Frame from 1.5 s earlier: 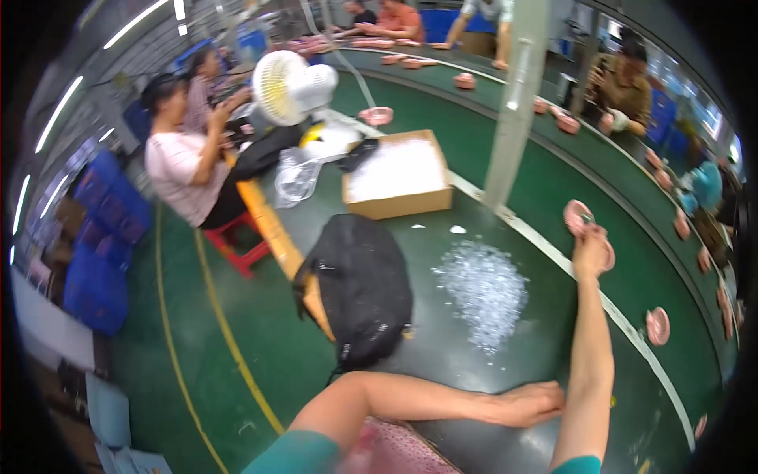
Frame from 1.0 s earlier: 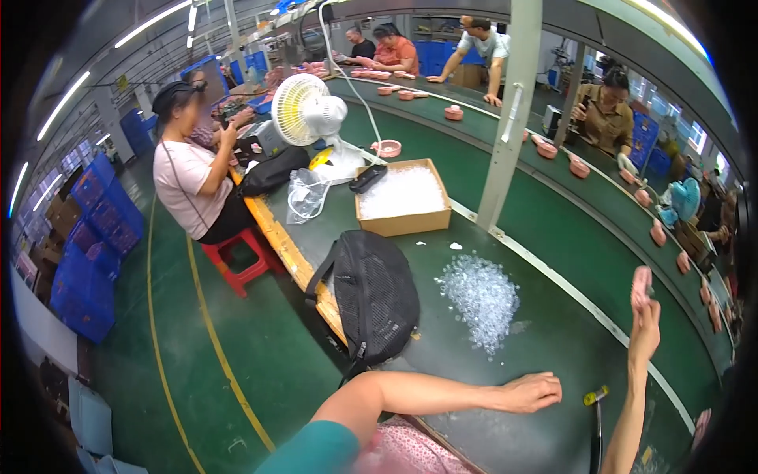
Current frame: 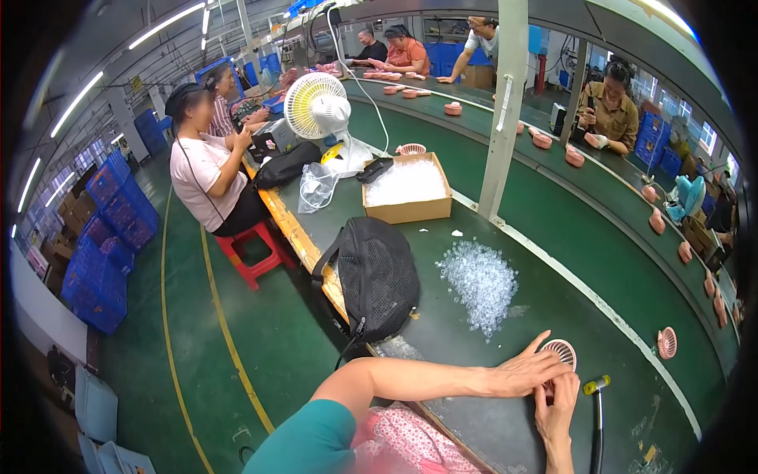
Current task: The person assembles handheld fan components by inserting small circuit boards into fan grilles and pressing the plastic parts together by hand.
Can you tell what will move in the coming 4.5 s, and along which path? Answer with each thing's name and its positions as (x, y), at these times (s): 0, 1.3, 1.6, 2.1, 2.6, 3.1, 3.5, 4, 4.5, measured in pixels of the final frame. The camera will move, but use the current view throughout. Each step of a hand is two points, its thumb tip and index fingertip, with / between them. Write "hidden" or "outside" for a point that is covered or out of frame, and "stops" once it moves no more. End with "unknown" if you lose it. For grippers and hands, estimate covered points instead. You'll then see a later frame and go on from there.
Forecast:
pink fan grille with wired circuit board: (557, 357) (552, 355) (552, 373) (543, 392) (536, 382) (537, 385) (538, 386) (534, 386) (530, 396)
yellow-headed mallet with black handle: (599, 421) (599, 421) (599, 421) (599, 421) (599, 421) (599, 417) (599, 394) (609, 402) (609, 402)
left hand: (544, 383)/(570, 367) (554, 382)/(555, 376) (562, 387)/(558, 384) (550, 393)/(562, 373) (530, 401)/(551, 374) (526, 407)/(546, 384) (528, 410)/(542, 389) (533, 293)/(539, 284) (530, 277)/(527, 274)
right hand: (536, 389)/(551, 373) (569, 382)/(562, 382) (572, 387)/(570, 386) (571, 377)/(570, 379) (564, 374)/(566, 372) (594, 415)/(609, 401) (596, 406)/(609, 388) (568, 379)/(571, 365) (557, 385)/(556, 374)

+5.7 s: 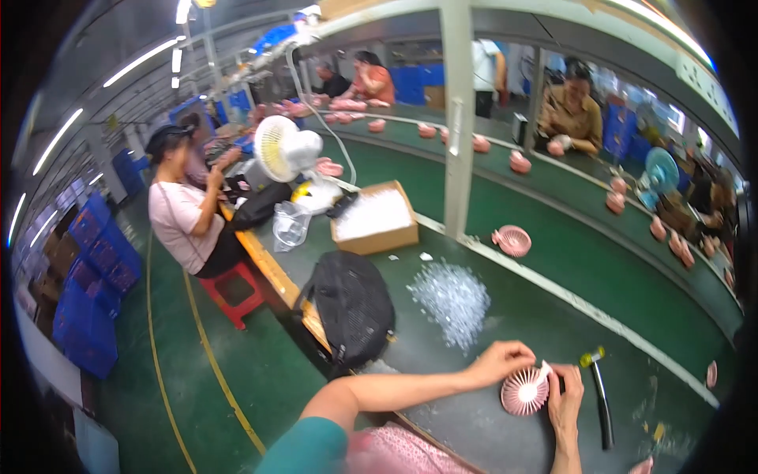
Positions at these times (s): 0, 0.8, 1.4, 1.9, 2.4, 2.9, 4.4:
pink fan grille with wired circuit board: (525, 391) (515, 385) (567, 404) (560, 411) (588, 391) (577, 388) (531, 416)
left hand: (530, 360)/(532, 359) (522, 354)/(528, 351) (534, 399)/(530, 394) (532, 403)/(537, 395) (535, 393)/(536, 385) (539, 470)/(552, 457) outside
right hand: (552, 374)/(551, 370) (539, 369)/(542, 362) (538, 390)/(529, 393) (530, 390)/(525, 395) (567, 369)/(561, 374) (576, 364)/(567, 371) (537, 383)/(523, 381)

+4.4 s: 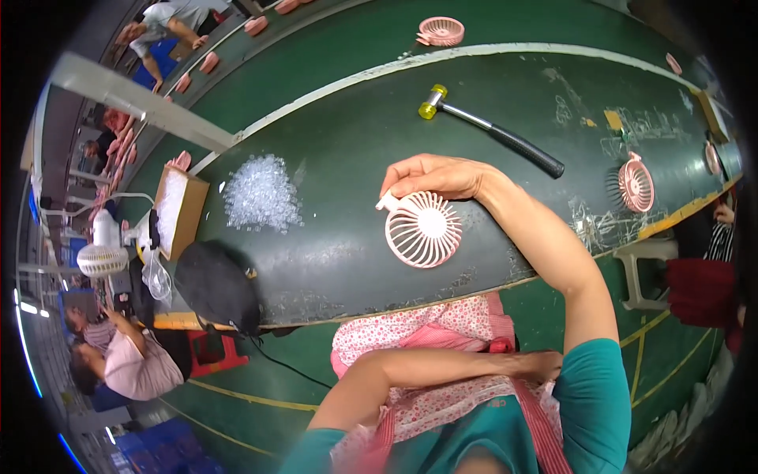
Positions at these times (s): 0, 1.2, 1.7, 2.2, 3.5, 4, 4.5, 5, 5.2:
pink fan grille with wired circuit board: (423, 229) (403, 189) (400, 193) (399, 192) (401, 186) (405, 196) stops
left hand: (495, 442)/(496, 435) (417, 219)/(403, 191) (342, 230)/(311, 197) (247, 355)/(235, 344) (390, 318)/(389, 295) (423, 229)/(408, 189) (422, 227)/(408, 185) unknown
right hand: (390, 195)/(378, 203) (415, 160)/(413, 155) (408, 162)/(408, 158) (405, 159)/(404, 153) (412, 155)/(414, 152) stops

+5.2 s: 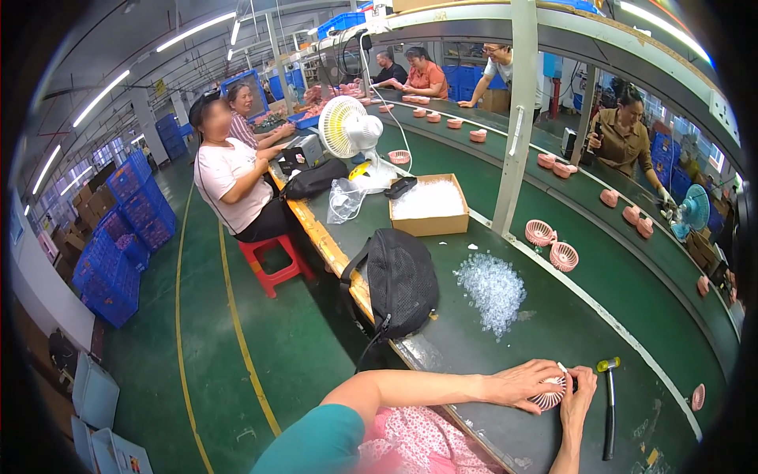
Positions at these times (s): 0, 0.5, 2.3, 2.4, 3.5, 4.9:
pink fan grille with wired circuit board: (546, 390) (544, 390) (543, 398) (544, 398) (527, 388) (529, 339)
left hand: (533, 414)/(559, 388) (531, 415)/(558, 388) (528, 414)/(556, 387) (529, 416)/(557, 388) (547, 371)/(552, 366) (534, 330)/(541, 316)
right hand: (568, 377)/(570, 375) (566, 378)/(569, 376) (564, 377)/(566, 376) (565, 379)/(567, 377) (559, 378)/(568, 372) (542, 380)/(556, 364)

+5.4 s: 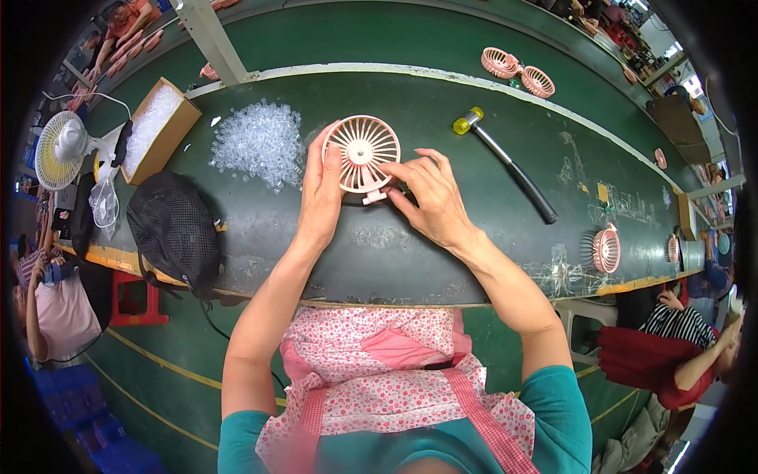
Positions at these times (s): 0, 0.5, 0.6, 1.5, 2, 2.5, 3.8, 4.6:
pink fan grille with wired circuit board: (361, 154) (429, 105) (431, 72) (454, 56) (454, 56) (473, 63) (434, 166) (434, 161)
left hand: (330, 146)/(340, 127) (366, 148)/(362, 128) (370, 144)/(372, 128) (382, 165)/(386, 158) (359, 169)/(366, 159) (391, 174)/(394, 160) (407, 172)/(414, 152) (407, 210)/(418, 201)
right hand: (391, 194)/(383, 167) (410, 147)/(418, 128) (425, 105)/(432, 91) (412, 173)/(404, 151) (385, 170)/(382, 149) (494, 94)/(499, 74) (447, 164)/(431, 163) (429, 143)/(426, 142)

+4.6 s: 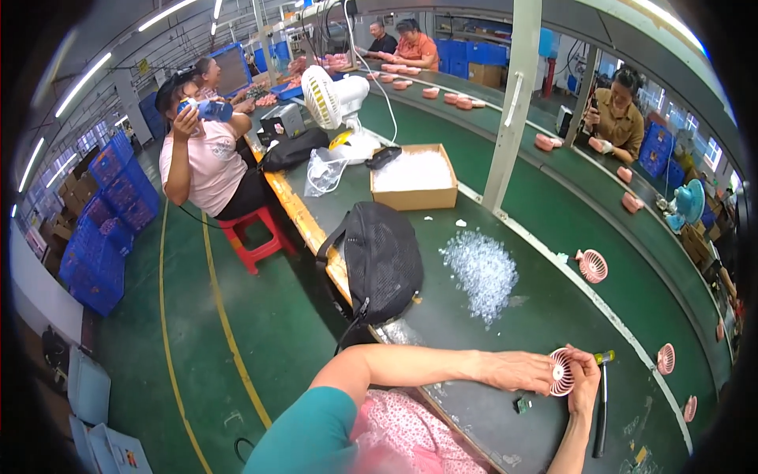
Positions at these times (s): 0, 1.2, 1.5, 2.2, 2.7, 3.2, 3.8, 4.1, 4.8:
pink fan grille with wired circuit board: (560, 372) (533, 363) (522, 321) (539, 325) (539, 324) (536, 326) (539, 322) stops
left hand: (532, 393)/(543, 392) (524, 387)/(536, 387) (536, 360)/(549, 359) (539, 364)/(546, 357) stops
right hand: (572, 359)/(572, 357) (579, 355)/(580, 342) (569, 360)/(561, 358) (544, 366)/(548, 362) (546, 362)/(549, 360) (544, 365)/(546, 363) (551, 363)/(550, 365) stops

